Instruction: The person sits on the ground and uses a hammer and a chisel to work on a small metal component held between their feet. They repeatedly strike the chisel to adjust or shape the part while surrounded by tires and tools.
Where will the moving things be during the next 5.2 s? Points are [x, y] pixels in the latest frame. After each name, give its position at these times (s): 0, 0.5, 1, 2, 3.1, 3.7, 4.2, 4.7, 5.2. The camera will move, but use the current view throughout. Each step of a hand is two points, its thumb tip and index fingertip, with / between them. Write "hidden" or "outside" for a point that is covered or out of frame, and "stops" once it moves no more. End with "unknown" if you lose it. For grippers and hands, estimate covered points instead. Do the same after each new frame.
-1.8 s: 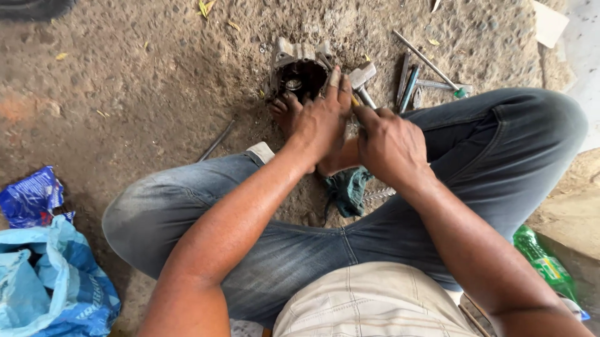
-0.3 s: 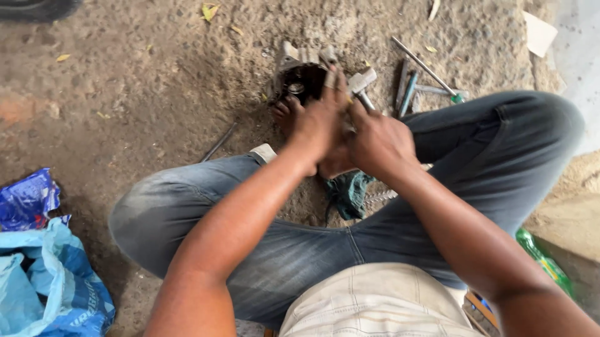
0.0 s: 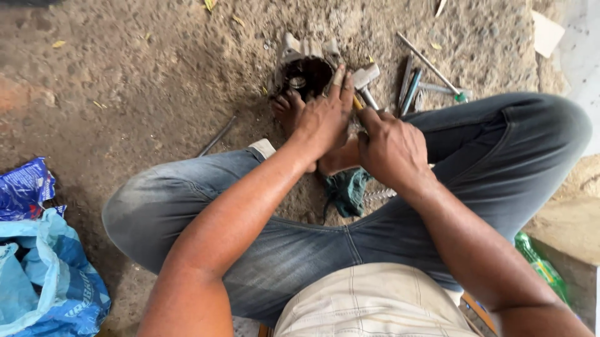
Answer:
green-handled screwdriver with yellow collar: [358, 103] [363, 100] [360, 101] [364, 100] [361, 96] [345, 97] [354, 97] [345, 80] hidden
grey metal engine casing: [306, 67] [308, 68] [313, 72] [307, 69] [307, 66] [306, 67] [306, 66] [318, 65] [298, 67]
left hand: [333, 116]/[347, 74] [341, 118]/[342, 66] [334, 106]/[343, 64] [341, 107]/[347, 69] [330, 94]/[344, 61] [325, 110]/[328, 71] [333, 114]/[332, 71] [316, 107]/[317, 79] [286, 95]/[287, 42]
right hand: [369, 131]/[367, 114] [371, 129]/[369, 109] [345, 156]/[359, 112] [358, 129]/[367, 110] [361, 115]/[362, 103] [344, 134]/[353, 109] [351, 132]/[357, 111] [339, 101]/[334, 99] [320, 109]/[322, 117]

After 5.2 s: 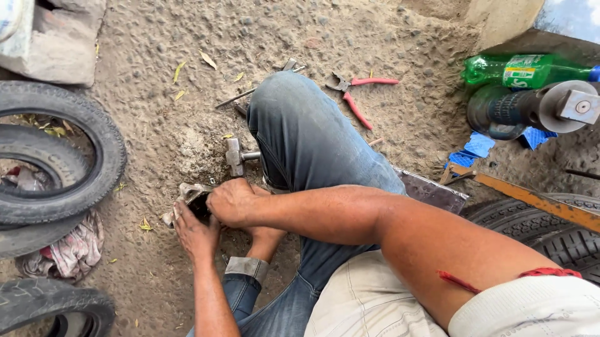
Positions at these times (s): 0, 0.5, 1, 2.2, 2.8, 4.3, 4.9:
green-handled screwdriver with yellow collar: hidden hidden hidden [221, 170] [197, 190] [190, 187] [191, 188]
grey metal engine casing: [191, 205] [188, 209] [187, 211] [194, 198] [182, 208] [182, 208] [175, 207]
left hand: [215, 214]/[177, 200] [210, 219]/[171, 211] [198, 223]/[174, 218] [199, 213]/[173, 203] [152, 243]/[132, 233] [159, 245]/[136, 233] [170, 240]/[149, 227]
right hand: [225, 206]/[233, 206] [211, 203]/[214, 201] [215, 197]/[224, 196] [238, 175]/[232, 165] [213, 195]/[208, 187] [211, 189]/[205, 183] [214, 186]/[217, 185]

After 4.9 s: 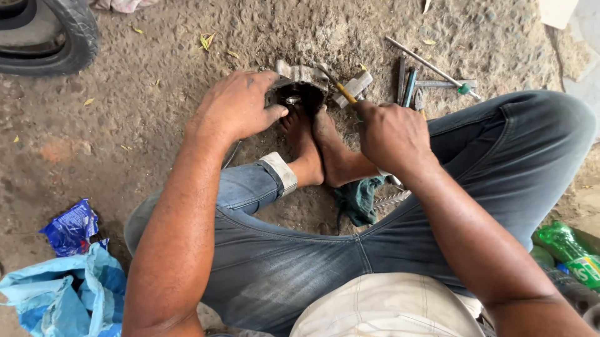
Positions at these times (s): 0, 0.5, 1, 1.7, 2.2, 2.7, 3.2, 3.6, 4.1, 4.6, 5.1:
green-handled screwdriver with yellow collar: [348, 95] [351, 102] [354, 106] [353, 117] [363, 111] [351, 102] [345, 103] [341, 103] [334, 105] [336, 114] [347, 123]
left hand: [284, 119]/[273, 81] [291, 123]/[280, 96] [294, 128]/[285, 97] [294, 118]/[294, 81] [310, 115]/[309, 70] [359, 119]/[384, 72] [433, 134]/[476, 113] [325, 86]/outside [301, 126]/[318, 67] [298, 127]/[306, 78] [279, 109]/[276, 64]
right hand: [378, 123]/[370, 120] [368, 122]/[366, 117] [363, 126]/[364, 120] [362, 150]/[357, 131] [375, 138]/[370, 117] [359, 157]/[345, 109] [363, 146]/[360, 125] [352, 143]/[347, 109] [349, 144]/[344, 114] [338, 152]/[341, 124] [362, 157]/[351, 134]

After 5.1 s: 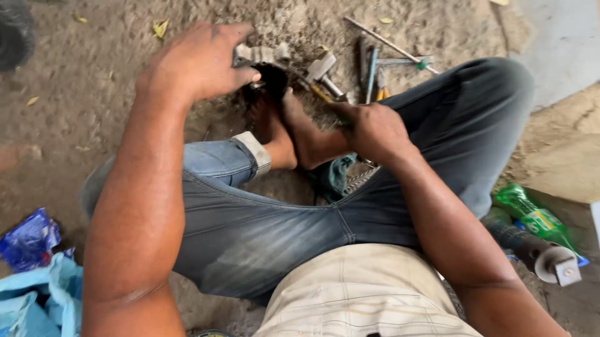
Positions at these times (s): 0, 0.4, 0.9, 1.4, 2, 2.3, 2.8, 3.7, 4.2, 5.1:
green-handled screwdriver with yellow collar: [322, 95] [324, 91] [317, 97] [311, 118] [288, 125] [291, 124] [290, 122] [299, 131] stops
left hand: [251, 83]/[243, 32] [253, 83]/[245, 31] [303, 120]/[304, 92] [329, 137]/[300, 112] [308, 146]/[287, 119] [310, 148]/[297, 137] [310, 148]/[294, 136] [314, 154]/[295, 140] [317, 149]/[294, 138] [316, 148]/[290, 131]
right hand: [341, 129]/[327, 107] [339, 127]/[328, 99] [319, 114]/[327, 100] [291, 83]/[291, 78] [274, 93]/[276, 89] [272, 81]/[278, 77] [271, 76]/[275, 79] [278, 81]/[278, 66] [278, 87]/[278, 71] [273, 84]/[272, 71]

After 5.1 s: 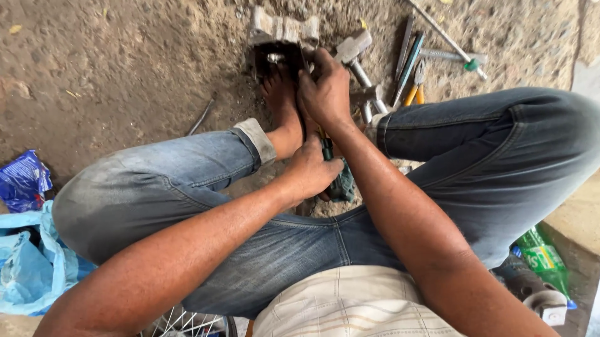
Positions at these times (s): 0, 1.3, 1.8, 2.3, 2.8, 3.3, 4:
green-handled screwdriver with yellow collar: [321, 134] [324, 129] [319, 133] [321, 129] [331, 118] [354, 105] [389, 85]
left hand: [338, 165]/[312, 133] [338, 173]/[308, 130] [337, 171]/[307, 131] [336, 162]/[315, 127] [335, 149]/[326, 128] [330, 161]/[319, 133] outside
right hand: [306, 74]/[308, 57] [315, 72]/[325, 46] [314, 81]/[318, 62] [314, 73]/[321, 53] [341, 57]/[355, 37] [369, 25]/[370, 8] [341, 48]/[343, 63]

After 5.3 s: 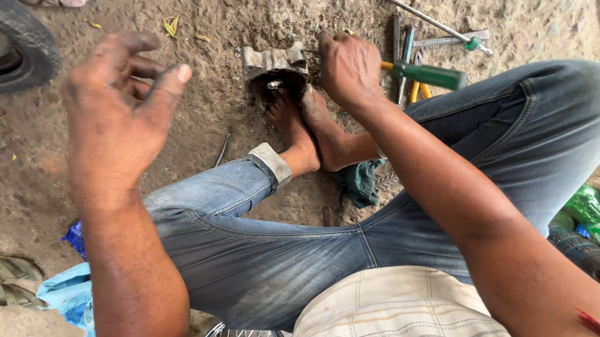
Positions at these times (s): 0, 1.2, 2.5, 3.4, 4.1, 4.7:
green-handled screwdriver with yellow collar: [386, 66] [382, 83] [369, 83] [370, 87] [381, 70] [385, 63]
left hand: [178, 73]/[158, 48] [204, 94]/[183, 62] [223, 102]/[201, 63] [221, 108]/[201, 65] [226, 118]/[200, 79] [233, 126]/[199, 82]
right hand: [340, 53]/[338, 62] [330, 52]/[335, 65] [327, 58]/[327, 64] [309, 67]/[313, 65] [320, 59]/[326, 63] [318, 46]/[329, 57]

